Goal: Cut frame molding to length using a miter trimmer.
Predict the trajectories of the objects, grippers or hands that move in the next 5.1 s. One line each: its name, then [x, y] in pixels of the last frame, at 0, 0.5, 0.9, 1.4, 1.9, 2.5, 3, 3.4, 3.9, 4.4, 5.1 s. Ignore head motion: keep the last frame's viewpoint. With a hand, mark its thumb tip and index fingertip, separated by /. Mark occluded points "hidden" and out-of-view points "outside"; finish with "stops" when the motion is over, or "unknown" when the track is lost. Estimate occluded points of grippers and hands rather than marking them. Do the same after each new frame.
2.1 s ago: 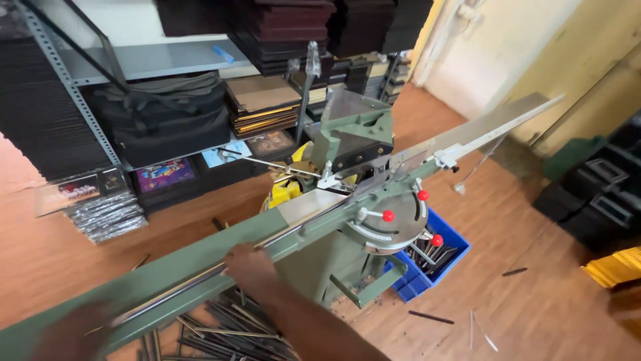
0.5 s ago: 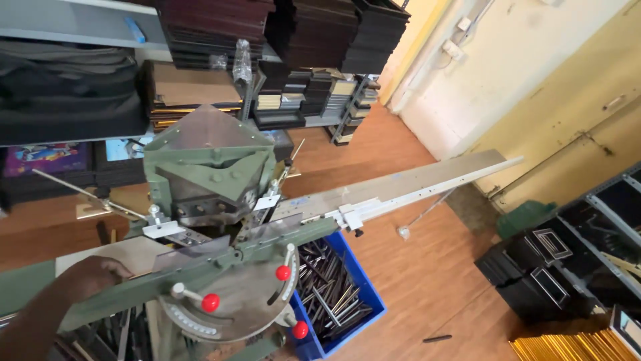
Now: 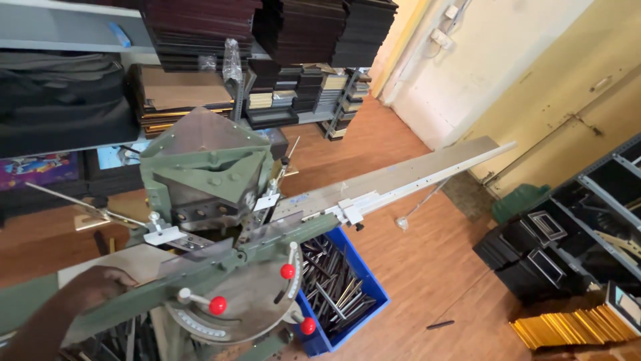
long black and gold molding strip: [130, 290] [57, 311] [87, 299] [94, 302] [104, 296] [97, 301] [94, 302] [94, 300] [98, 303] [93, 296] [113, 284]
trimmer feed lever with red knob: [307, 326] [307, 326] [304, 309] [318, 308] [322, 295] [319, 299] [321, 279] [321, 282] [318, 273] [314, 293] [313, 301]
left hand: [124, 292]/[133, 284] [129, 284]/[151, 275] [125, 283]/[144, 275] [119, 294]/[139, 284] [123, 291]/[137, 283] [115, 295]/[135, 286] [118, 295]/[133, 288] [124, 293]/[136, 284] [121, 296]/[131, 290] [118, 288]/[134, 278] [161, 267]/[161, 268]

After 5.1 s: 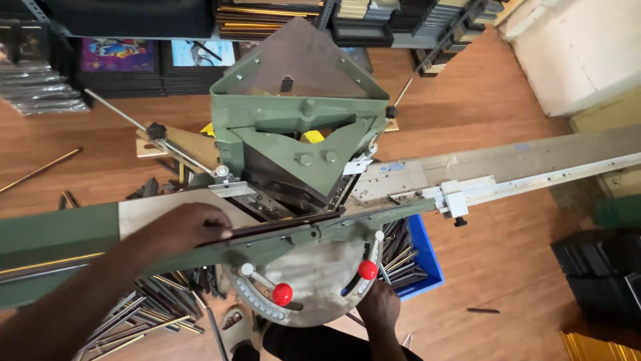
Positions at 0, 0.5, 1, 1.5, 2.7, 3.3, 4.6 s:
long black and gold molding strip: [175, 244] [167, 235] [172, 239] [201, 239] [190, 238] [210, 236] [191, 239]
trimmer feed lever with red knob: [379, 303] [379, 300] [380, 303] [380, 303] [376, 300] [378, 299] [390, 279]
left hand: [228, 235]/[227, 232] [201, 230]/[199, 229] [207, 235]/[210, 229] [221, 238]/[231, 230] [219, 234]/[226, 224] [266, 224]/[282, 219] [220, 226]/[225, 230]
right hand: [358, 286]/[368, 291] [359, 284]/[369, 286] [361, 284]/[369, 286] [360, 284]/[368, 284] [394, 182]/[395, 179] [354, 297]/[358, 266] [367, 268]/[374, 264]

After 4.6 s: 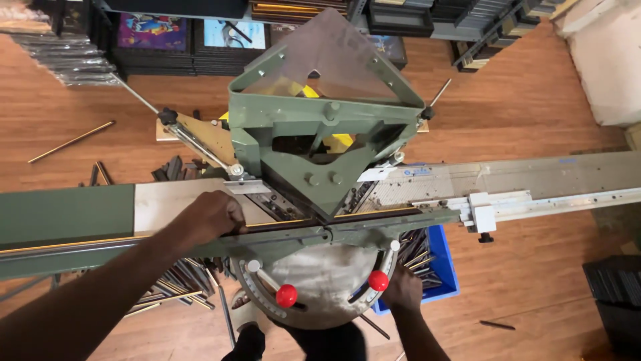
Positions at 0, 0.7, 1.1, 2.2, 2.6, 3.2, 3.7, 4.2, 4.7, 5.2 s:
long black and gold molding strip: [205, 232] [205, 235] [198, 236] [163, 235] [179, 235] [200, 227] [233, 230] [210, 241] [206, 238] [203, 236]
short cut molding piece: hidden hidden [374, 214] [377, 209] [532, 231] hidden hidden hidden hidden hidden
trimmer feed lever with red knob: [403, 289] [405, 284] [405, 282] [361, 335] [361, 335] [361, 335] [359, 338] [397, 308] [391, 313] [401, 294]
left hand: [235, 221]/[239, 225] [237, 227]/[240, 226] [232, 225]/[237, 226] [218, 230]/[226, 223] [242, 228]/[244, 223] [206, 229]/[210, 222] [237, 230]/[239, 226] [231, 234]/[230, 236] [231, 229]/[230, 231] [227, 230]/[229, 231]
right hand: [380, 274]/[387, 270] [381, 275]/[391, 269] [383, 272]/[390, 270] [404, 217]/[389, 206] [461, 235]/[477, 235] [402, 296]/[407, 294] [345, 308]/[357, 306] [373, 291]/[384, 292] [373, 289]/[383, 291] [379, 282]/[387, 277]

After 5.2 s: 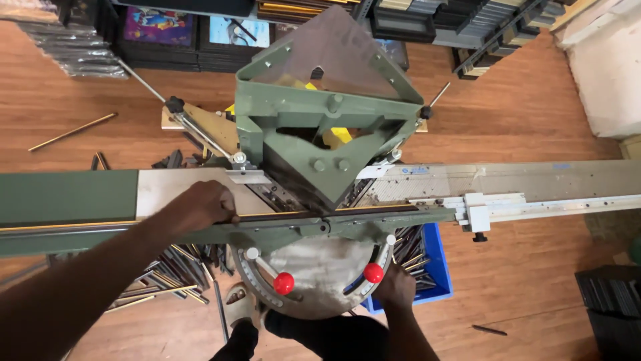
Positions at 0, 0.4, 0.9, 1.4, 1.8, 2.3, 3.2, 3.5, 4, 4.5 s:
long black and gold molding strip: [205, 221] [202, 220] [201, 224] [173, 223] [173, 219] [169, 216] [207, 222] [227, 219] [212, 225] [208, 224]
short cut molding piece: hidden hidden [373, 210] [373, 210] [373, 210] [403, 210] [341, 274] stops
trimmer feed lever with red knob: [396, 286] [392, 292] [399, 281] [374, 318] [360, 326] [360, 326] [365, 329] [367, 330] [390, 306] [387, 308]
left hand: [229, 216]/[230, 217] [230, 215]/[231, 214] [228, 219]/[231, 219] [232, 220]/[228, 217] [232, 215]/[227, 214] [230, 215]/[235, 211] [228, 220]/[231, 216] [252, 211]/[259, 215] [254, 224]/[232, 216] [256, 222]/[231, 217]
right hand: [374, 274]/[382, 270] [373, 272]/[383, 268] [381, 268]/[389, 267] [361, 290]/[373, 288] [405, 267]/[409, 254] [414, 222]/[412, 207] [366, 293]/[362, 301] [341, 315]/[360, 291] [369, 288]/[380, 289] [372, 286]/[380, 283]

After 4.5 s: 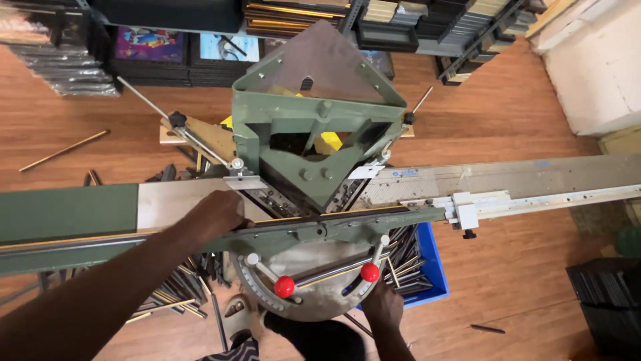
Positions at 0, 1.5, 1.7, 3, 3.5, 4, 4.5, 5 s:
long black and gold molding strip: [205, 229] [201, 229] [198, 231] [148, 232] [188, 229] [204, 233] [208, 228] [193, 228]
short cut molding piece: hidden [367, 215] [367, 215] [424, 210] [350, 302] [338, 273] [344, 272] [333, 265]
trimmer feed lever with red knob: [383, 306] [396, 281] [396, 283] [353, 347] [353, 347] [353, 347] [353, 347] [357, 336]
left hand: [252, 225]/[227, 222] [249, 227]/[225, 222] [248, 225]/[226, 221] [183, 228]/[189, 227] [256, 215]/[262, 212] [264, 219]/[277, 216] [216, 227]/[222, 222] [242, 220]/[247, 220]
right hand: [368, 285]/[375, 282] [377, 272]/[387, 265] [378, 275]/[388, 269] [413, 216]/[417, 208] [344, 299]/[339, 307] [330, 265]/[319, 289] [334, 272]/[325, 288] [346, 311]/[371, 297]

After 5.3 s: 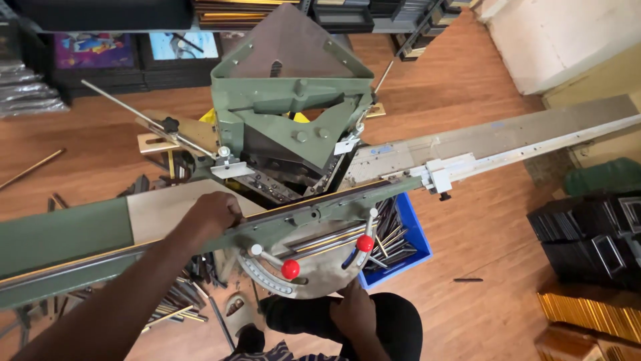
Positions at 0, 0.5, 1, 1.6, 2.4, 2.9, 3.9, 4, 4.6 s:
long black and gold molding strip: [195, 232] [210, 230] [210, 229] [205, 229] [204, 227] [191, 230] [164, 239] [158, 243] [144, 239]
trimmer feed lever with red knob: [353, 311] [377, 285] [377, 286] [386, 268] [389, 256] [384, 269] [370, 291] [358, 305] [362, 297]
left hand: [235, 218]/[237, 220] [234, 218]/[237, 222] [233, 220]/[237, 223] [233, 214]/[235, 217] [230, 213]/[233, 215] [230, 215]/[231, 218] [239, 219]/[231, 217] [237, 218]/[236, 217] [183, 224]/[187, 220]
right hand: [329, 294]/[340, 268] [354, 273]/[366, 274] [358, 273]/[368, 269] [367, 257]/[375, 256] [370, 248]/[375, 244] [368, 255]/[374, 245] [350, 275]/[363, 267] [343, 278]/[353, 276] [379, 188]/[370, 183]

